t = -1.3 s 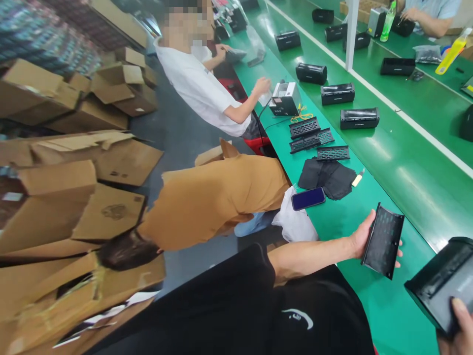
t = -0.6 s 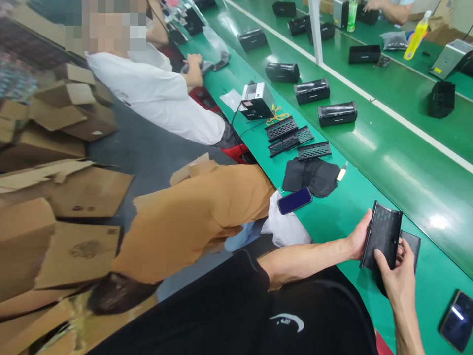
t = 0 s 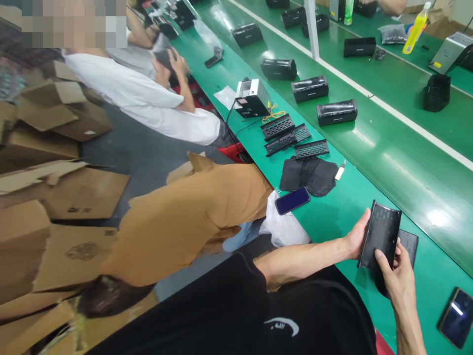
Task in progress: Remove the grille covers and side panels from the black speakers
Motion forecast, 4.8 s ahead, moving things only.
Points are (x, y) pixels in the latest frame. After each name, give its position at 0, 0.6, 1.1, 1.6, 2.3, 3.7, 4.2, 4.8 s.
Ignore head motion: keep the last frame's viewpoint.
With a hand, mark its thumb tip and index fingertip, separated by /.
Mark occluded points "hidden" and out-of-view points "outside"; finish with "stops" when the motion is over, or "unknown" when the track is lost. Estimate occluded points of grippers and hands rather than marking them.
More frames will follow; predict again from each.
curved black grille cover: (380, 237) (379, 238) (378, 243) (376, 249) (376, 249) (375, 246) (378, 248) (379, 249)
left hand: (363, 209)/(403, 240) (361, 211)/(399, 235) (361, 214)/(397, 240) (364, 218)/(393, 244) (363, 214)/(396, 251) (360, 211)/(397, 249) (362, 215)/(395, 243) (366, 216)/(397, 243)
right hand: (378, 248)/(394, 236) (378, 247)/(412, 231) (380, 255)/(377, 243) (380, 257)/(368, 246) (407, 263)/(416, 243) (400, 265)/(424, 259) (376, 254)/(410, 238) (378, 256)/(404, 240)

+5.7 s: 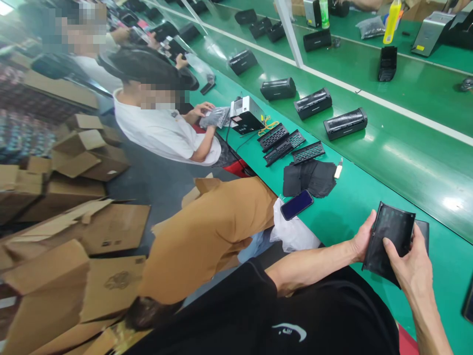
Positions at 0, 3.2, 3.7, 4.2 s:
black speaker body: hidden (442, 231) (459, 253) (424, 242)
curved black grille cover: (389, 242) (416, 230) (430, 264) (407, 251)
left hand: (372, 210)/(408, 234) (416, 197)/(424, 200) (402, 232)/(448, 172) (406, 214)/(402, 194)
right hand: (386, 237)/(411, 222) (421, 268)/outside (452, 303)/outside (451, 264)/(456, 247)

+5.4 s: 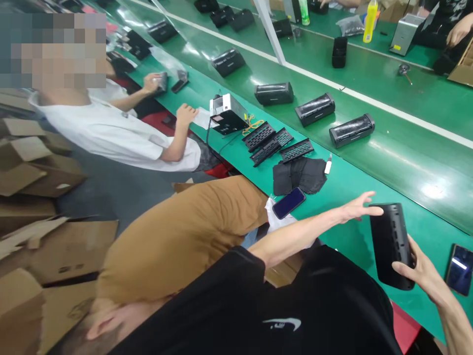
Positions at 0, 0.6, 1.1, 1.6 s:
black speaker body: (392, 246) (382, 262) (372, 267) (374, 262)
curved black grille cover: (381, 248) (376, 258) (372, 265) hidden
left hand: (378, 214)/(373, 201) (360, 248)/(364, 220) (363, 233)/(357, 234) unknown
right hand: (393, 261)/(398, 233) (394, 285)/(407, 270) (395, 266)/(389, 266) (393, 271)/(396, 261)

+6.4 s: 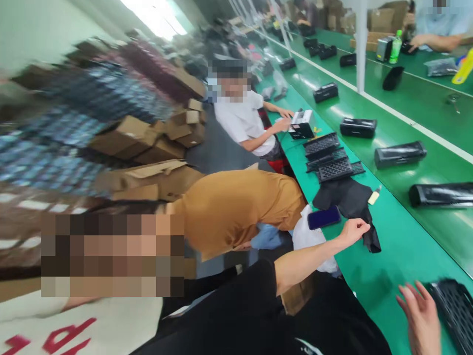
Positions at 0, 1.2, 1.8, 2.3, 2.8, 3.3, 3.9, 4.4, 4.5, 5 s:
curved black grille cover: (455, 314) (455, 314) (455, 314) (455, 314) (455, 314) (453, 321) (464, 335) (443, 337) (441, 336) (438, 332)
black mesh fabric sheet: (370, 233) (401, 257) (420, 301) (430, 325) (457, 333) (449, 321) (460, 336) (443, 336) (440, 336) (438, 332)
black mesh fabric sheet: (371, 237) (406, 257) (386, 220) stops
left hand: (369, 225)/(366, 232) (390, 239)/(386, 241) (378, 216)/(375, 209) (436, 317)/(430, 311) (449, 309)/(447, 312) (441, 287)/(447, 275) (456, 299)/(450, 286) (436, 294)/(431, 285) (433, 292)/(429, 284) (426, 292)/(428, 282)
right hand: (397, 281)/(410, 274) (399, 256)/(396, 261) (446, 329)/(441, 317) (452, 347)/(444, 332) outside outside outside outside outside outside

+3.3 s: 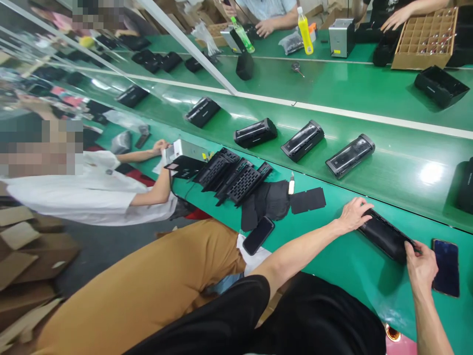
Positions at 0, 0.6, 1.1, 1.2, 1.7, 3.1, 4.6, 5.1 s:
curved black grille cover: (386, 235) (381, 245) (366, 260) (365, 261) (362, 260) (361, 261) (356, 248) (354, 246)
black mesh fabric sheet: (384, 237) (380, 247) (367, 260) (366, 261) (363, 259) (362, 261) (357, 247) (355, 245)
left hand: (371, 218)/(372, 207) (367, 226)/(365, 217) (348, 237)/(349, 229) (346, 237)/(349, 229) (342, 240)/(348, 228) (335, 245)/(348, 226) (329, 224)/(339, 217) (331, 225)/(339, 215)
right hand: (407, 241)/(412, 245) (406, 251)/(411, 255) (392, 272)/(402, 269) (391, 273)/(401, 269) (390, 273)/(399, 268) (390, 272)/(399, 269) (388, 261)/(394, 259) (383, 258)/(389, 255)

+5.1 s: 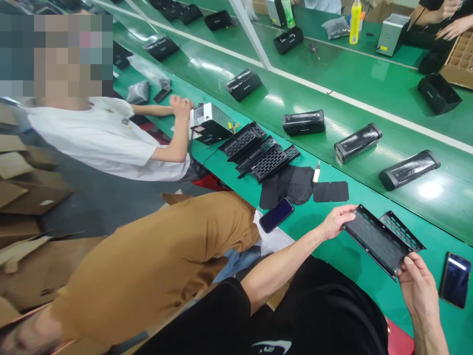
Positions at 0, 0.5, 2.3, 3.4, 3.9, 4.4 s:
curved black grille cover: (377, 242) (372, 208) (371, 238) (389, 235) (388, 253) hidden
black mesh fabric sheet: (377, 242) (372, 208) hidden hidden hidden hidden
black speaker body: hidden hidden (391, 224) (409, 224) (405, 241) (405, 241)
left hand: (358, 218)/(361, 211) (346, 201)/(370, 202) (359, 212)/(396, 222) (377, 198)/(383, 183) (376, 218)/(388, 189) (374, 235)/(379, 197)
right hand: (405, 257)/(407, 256) (393, 228)/(396, 229) (378, 236)/(416, 200) (401, 253)/(443, 233) (418, 272)/(445, 242) unknown

